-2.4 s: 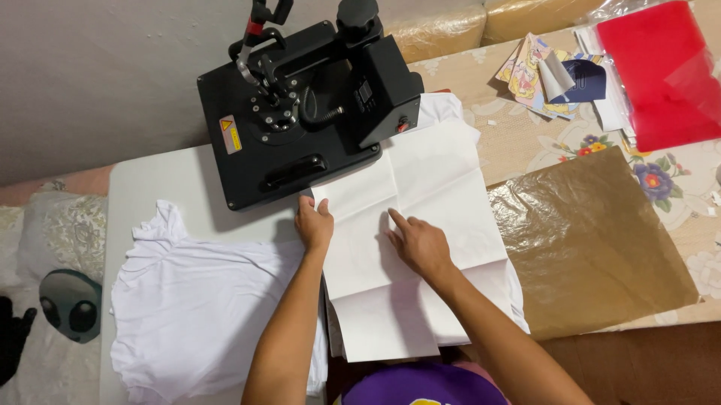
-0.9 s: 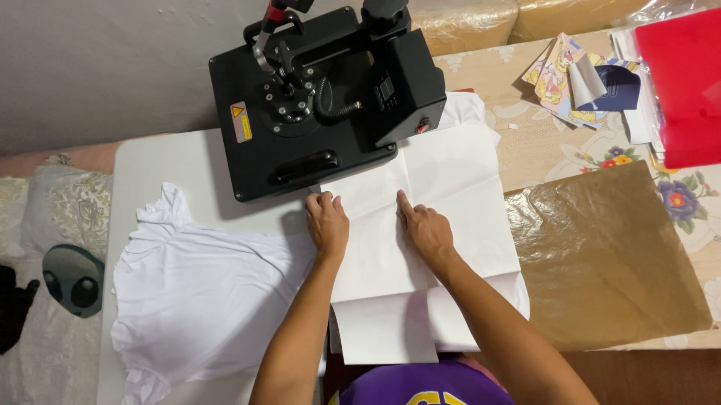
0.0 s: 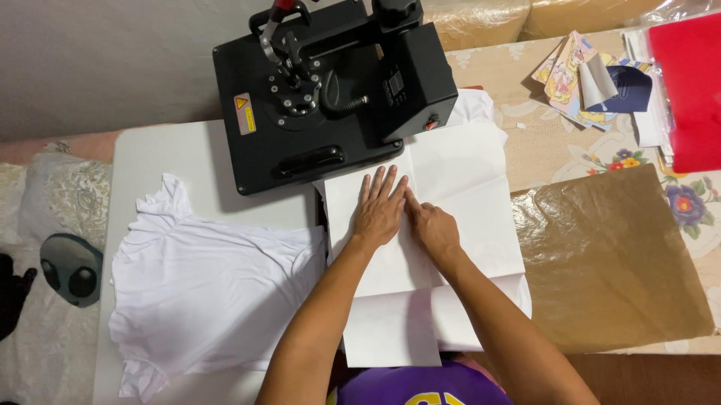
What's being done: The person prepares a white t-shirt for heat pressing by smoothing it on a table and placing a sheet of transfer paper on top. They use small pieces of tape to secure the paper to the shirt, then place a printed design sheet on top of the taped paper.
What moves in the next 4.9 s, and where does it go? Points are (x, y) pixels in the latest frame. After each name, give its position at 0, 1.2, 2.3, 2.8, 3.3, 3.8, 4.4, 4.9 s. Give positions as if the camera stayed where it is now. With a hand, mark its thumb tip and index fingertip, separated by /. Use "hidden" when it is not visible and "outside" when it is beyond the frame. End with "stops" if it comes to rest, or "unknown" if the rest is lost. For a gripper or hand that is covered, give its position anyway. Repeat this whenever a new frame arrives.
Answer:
small white tape piece: hidden (424, 193) (403, 196) (400, 195) (400, 193) (414, 189) (413, 178) hidden
left hand: (404, 200)/(406, 178) (410, 199)/(407, 176) (402, 200)/(400, 199) stops
right hand: (414, 214)/(407, 189) (427, 195)/(426, 183) (410, 194)/(411, 185) (402, 197)/(403, 193) (403, 201)/(403, 198) (423, 194)/(420, 190) (423, 184)/(417, 177) (418, 180)/(418, 178)

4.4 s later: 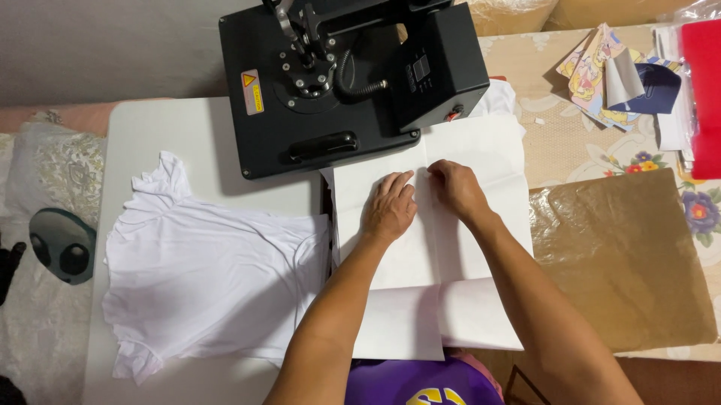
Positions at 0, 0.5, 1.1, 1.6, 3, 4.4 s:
left hand: (409, 199)/(407, 196) (409, 199)/(407, 197) (409, 198)/(406, 196) (411, 195)/(409, 193) (428, 210)/(409, 187) (552, 305)/(546, 289)
right hand: (436, 178)/(430, 171) (430, 174)/(431, 171) (431, 174)/(445, 168) (457, 177)/(460, 167) (610, 214)/(608, 215) outside

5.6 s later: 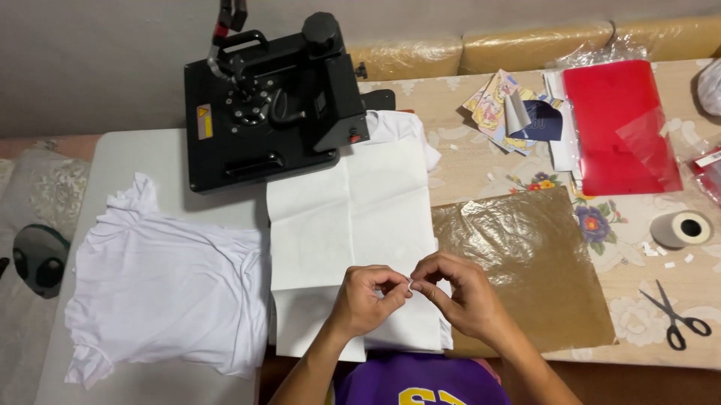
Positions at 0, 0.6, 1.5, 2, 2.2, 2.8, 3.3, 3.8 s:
small white tape piece: (410, 285) (356, 304) (452, 274) (488, 264) (508, 256) (501, 293) (414, 259) (370, 254)
left hand: (409, 286)/(411, 291) (353, 303)/(356, 310) (448, 275)/(451, 276) (479, 265)/(481, 268) (471, 235)/(472, 240) (466, 196)/(468, 186) (337, 226)/(336, 215) (339, 221)/(338, 198)
right hand: (413, 284)/(415, 285) (358, 311)/(353, 300) (454, 283)/(449, 272) (494, 266)/(487, 261) (514, 258)/(506, 258) (505, 295)/(500, 291) (418, 264)/(416, 254) (372, 256)/(370, 253)

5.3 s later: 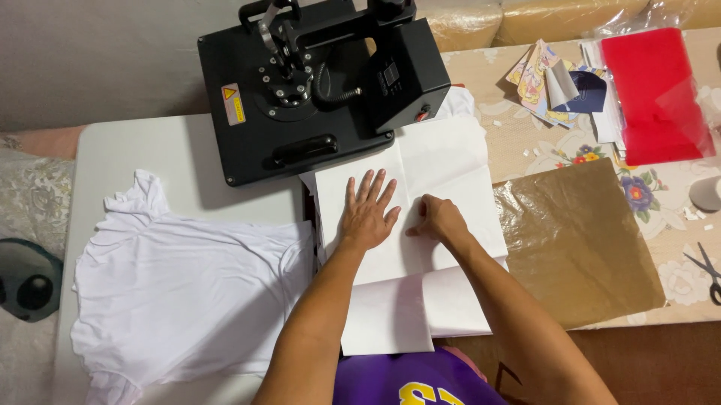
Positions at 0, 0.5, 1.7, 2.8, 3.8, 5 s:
right hand: (413, 234)/(423, 218) (433, 232)/(442, 218) (402, 259)/(417, 234) (676, 264)/(683, 264) (683, 229)/(680, 225) (677, 225)/(690, 220)

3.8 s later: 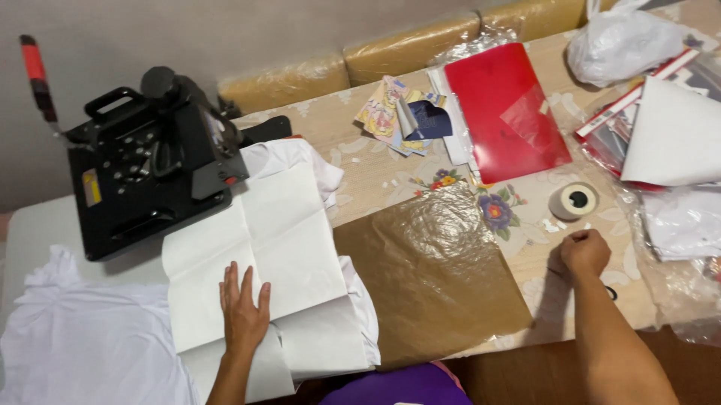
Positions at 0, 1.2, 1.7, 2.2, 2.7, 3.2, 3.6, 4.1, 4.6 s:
small white tape piece: hidden hidden hidden hidden (284, 288) (244, 268) (241, 270) stops
left hand: (266, 287)/(249, 267) (238, 280)/(217, 251) (247, 289)/(224, 238) (239, 260)/(230, 236) (242, 261)/(240, 239) (243, 274)/(244, 268) (240, 274)/(242, 274) stops
right hand: (574, 239)/(572, 236) (573, 235)/(586, 228) (580, 240)/(585, 229) (546, 276)/(548, 271) (281, 290)/(287, 286) (241, 270)/(243, 265) (241, 273)/(239, 269) (238, 278)/(237, 273) (232, 279)/(237, 274)

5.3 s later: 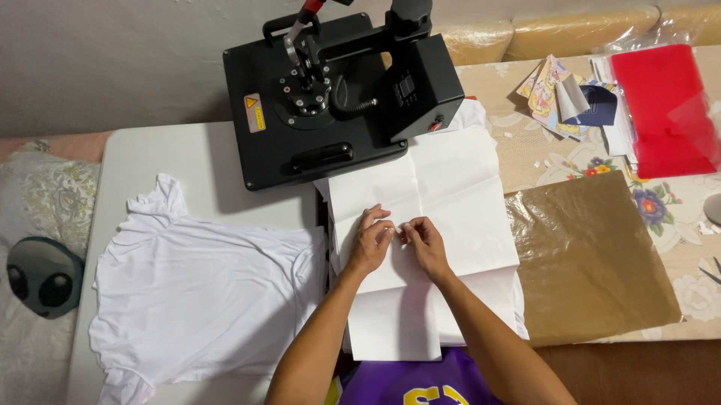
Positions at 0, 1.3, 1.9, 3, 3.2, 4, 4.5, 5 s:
small white tape piece: (398, 230) hidden (377, 218) (341, 224) (333, 234) (334, 237) hidden hidden
left hand: (393, 229)/(393, 231) (417, 235)/(395, 208) (370, 219)/(379, 208) (340, 227)/(336, 217) (331, 240)/(324, 229) (336, 238)/(327, 234) (337, 236)/(327, 234) (342, 236)/(338, 238)
right hand: (406, 226)/(404, 228) (572, 135)/(568, 136) (386, 220)/(382, 216) (365, 242)/(361, 207) (364, 246)/(361, 211) (356, 258)/(349, 208) unknown

